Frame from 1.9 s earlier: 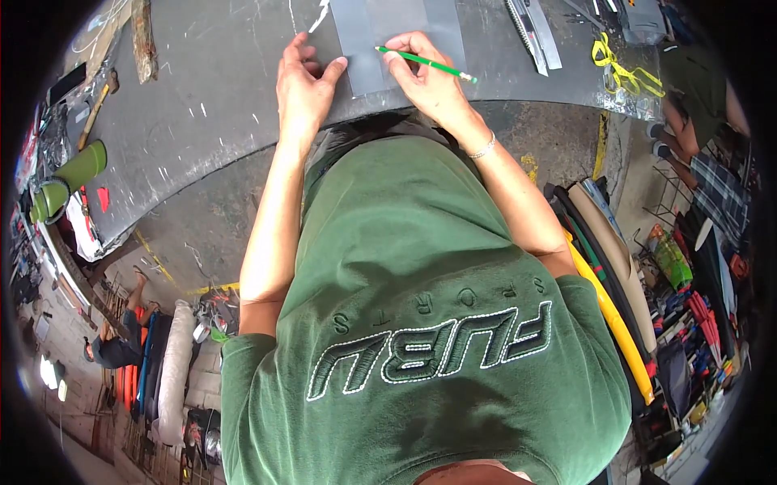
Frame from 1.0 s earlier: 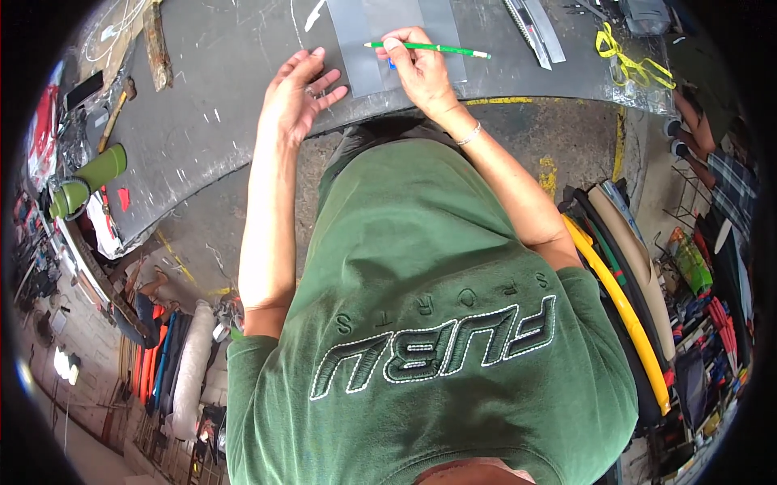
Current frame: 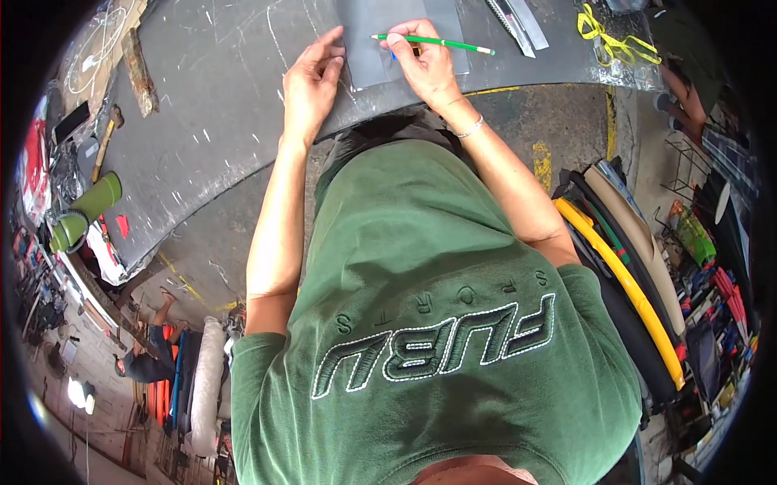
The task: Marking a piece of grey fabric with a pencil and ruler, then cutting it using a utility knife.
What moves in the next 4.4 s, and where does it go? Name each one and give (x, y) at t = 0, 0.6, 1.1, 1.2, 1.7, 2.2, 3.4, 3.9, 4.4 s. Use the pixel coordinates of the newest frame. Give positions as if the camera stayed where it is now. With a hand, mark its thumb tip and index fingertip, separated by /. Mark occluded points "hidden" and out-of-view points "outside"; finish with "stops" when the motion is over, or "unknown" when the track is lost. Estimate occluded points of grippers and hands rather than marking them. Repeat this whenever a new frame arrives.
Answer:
green pencil: (432, 42) (419, 66) (416, 71) (416, 71) (429, 60) (425, 70) outside (533, 2) (543, 3)
left hand: (343, 58)/(338, 30) (344, 63)/(334, 35) (345, 61)/(334, 34) (345, 61)/(334, 34) (347, 61)/(335, 33) (343, 60)/(333, 33) (343, 59)/(333, 38) (317, 63)/(310, 45) (256, 16)/(263, 28)
right hand: (395, 37)/(398, 34) (381, 67)/(386, 64) (381, 70)/(382, 63) (380, 71)/(382, 64) (388, 62)/(393, 59) (389, 68)/(395, 63) (518, 10)/(533, 3) (546, 21)/(553, 12) (591, 32)/(586, 26)

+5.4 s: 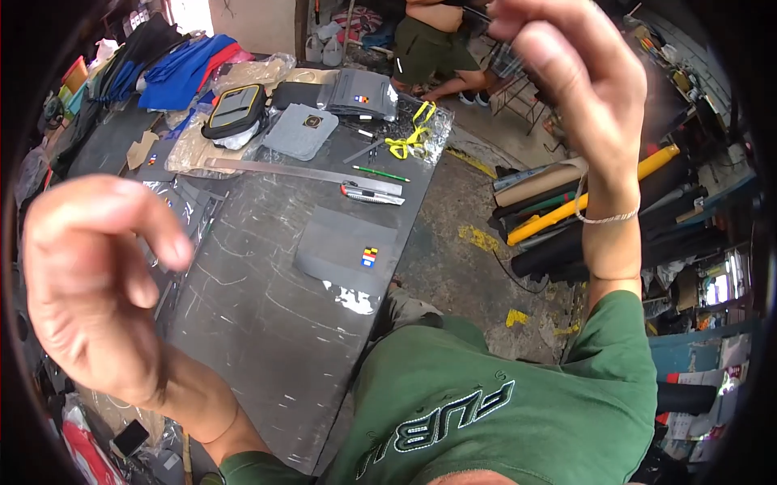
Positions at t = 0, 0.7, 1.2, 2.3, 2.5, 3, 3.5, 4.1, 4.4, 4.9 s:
grey fabric panel with colourful logo: (347, 251) (347, 251) (347, 251) (347, 251) (351, 256) (352, 260) (351, 263) (361, 271) (363, 270) (366, 264)
utility knife: (370, 194) (370, 194) (370, 194) (370, 194) (370, 194) (370, 194) (389, 192) (389, 172) (378, 183) (374, 183)
left hand: (128, 175)/(161, 126) (330, 222)/(323, 188) (121, 455)/(111, 442) (324, 250)/(314, 185) (375, 269)/(371, 236) (359, 272)/(357, 231) (356, 265)/(353, 224) (354, 257)/(348, 219) (354, 259)/(344, 220) (357, 252)/(346, 212)
right hand: (493, 63)/(471, 27) (601, 14)/outside (469, 109)/(393, 103) (702, 307)/(695, 252) (684, 290)/(676, 240) (373, 210)/(368, 187) (385, 180)/(364, 177) (398, 179)/(390, 182) (384, 191)/(377, 183) (384, 194)/(383, 176)

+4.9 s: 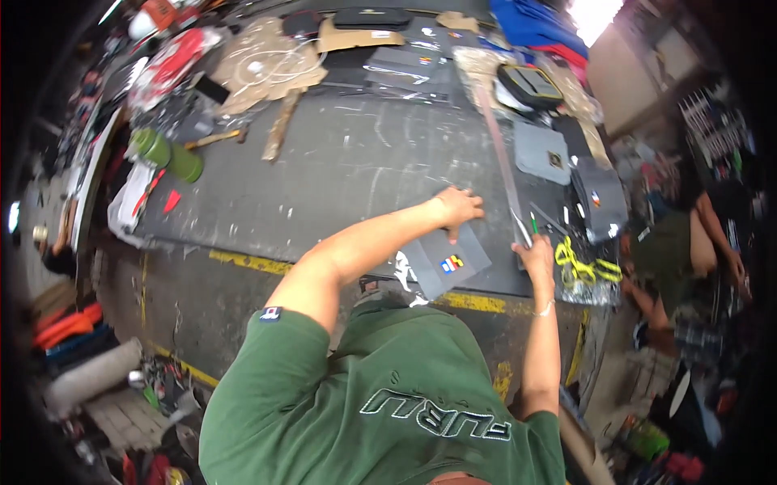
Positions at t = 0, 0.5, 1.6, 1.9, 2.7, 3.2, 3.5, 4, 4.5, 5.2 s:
grey fabric panel with colourful logo: (442, 252) (439, 248) (472, 236) stops
long metal ruler: (504, 170) (501, 164) (519, 213) (486, 227) (491, 229) (484, 253) (485, 250) (486, 253) stops
utility knife: (523, 233) (521, 228) (515, 315) (494, 305) (507, 289) (496, 319) (499, 315) (505, 300) (508, 294) (511, 294)
left hand: (450, 240)/(485, 216) (447, 234)/(481, 211) (434, 224)/(428, 210) (430, 228)/(421, 211) (487, 237)/(493, 208) (484, 228)/(486, 203) (486, 230)/(487, 203) (488, 231)/(488, 201) (488, 234)/(488, 200) (489, 239)/(489, 202)
right hand: (517, 248)/(534, 241) (517, 243)/(533, 231) (506, 306)/(501, 316) (486, 306)/(484, 314) (498, 290)/(505, 301) (487, 320)/(490, 319) (490, 318)/(490, 318) (492, 305)/(488, 303) (494, 296)/(489, 300) (497, 295)/(490, 300)

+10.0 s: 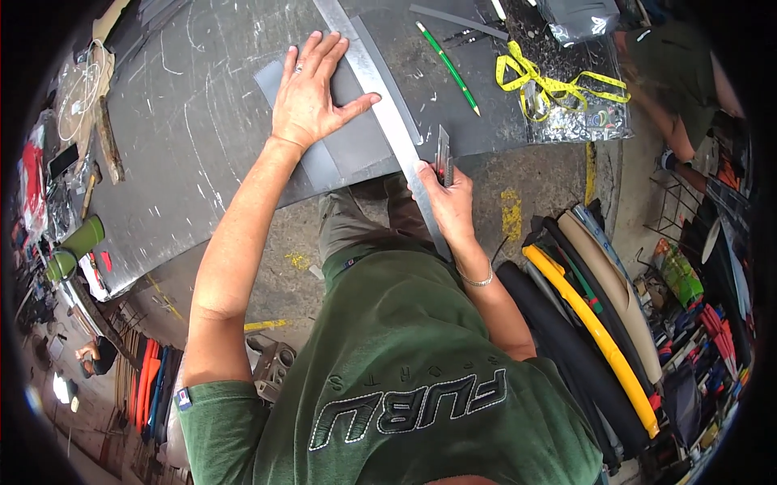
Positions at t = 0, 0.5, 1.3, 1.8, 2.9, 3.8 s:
left hand: (379, 99)/(350, 40) (372, 84)/(352, 45) (382, 104)/(356, 55) (385, 115)/(355, 55) stops
right hand: (423, 164)/(424, 173) (425, 164)/(424, 170) (423, 162)/(421, 169) (423, 163)/(421, 169) (421, 167)/(429, 177) (432, 165)/(447, 156)

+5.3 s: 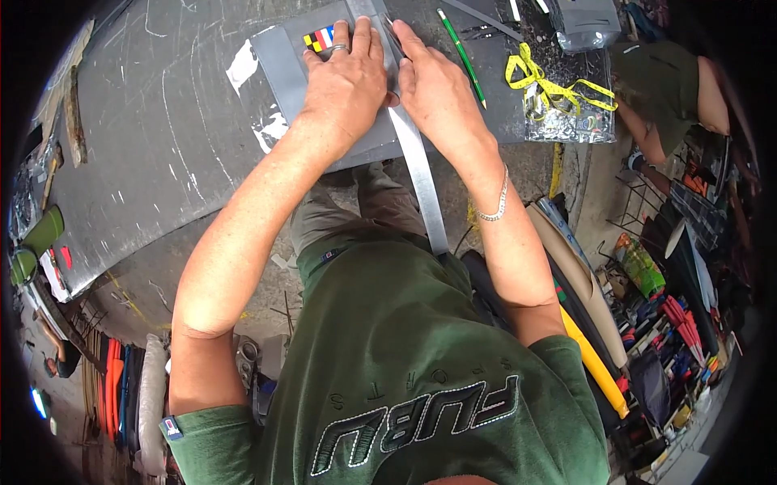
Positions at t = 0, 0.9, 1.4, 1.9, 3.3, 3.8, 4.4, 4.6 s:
long metal ruler: (393, 97) (401, 104) (402, 106) (401, 106) hidden (401, 110) stops
utility knife: (392, 39) (424, 125) (485, 134) (465, 58) (409, 69) (411, 74) (408, 85) (407, 84)
left hand: (389, 90)/(375, 30) (395, 95)/(377, 30) (406, 91)/(387, 25) (394, 97)/(374, 29) unknown
right hand: (410, 66)/(405, 28) (440, 155)/(436, 112) (487, 158)/(497, 129) (496, 16)/outside outside outside outside outside

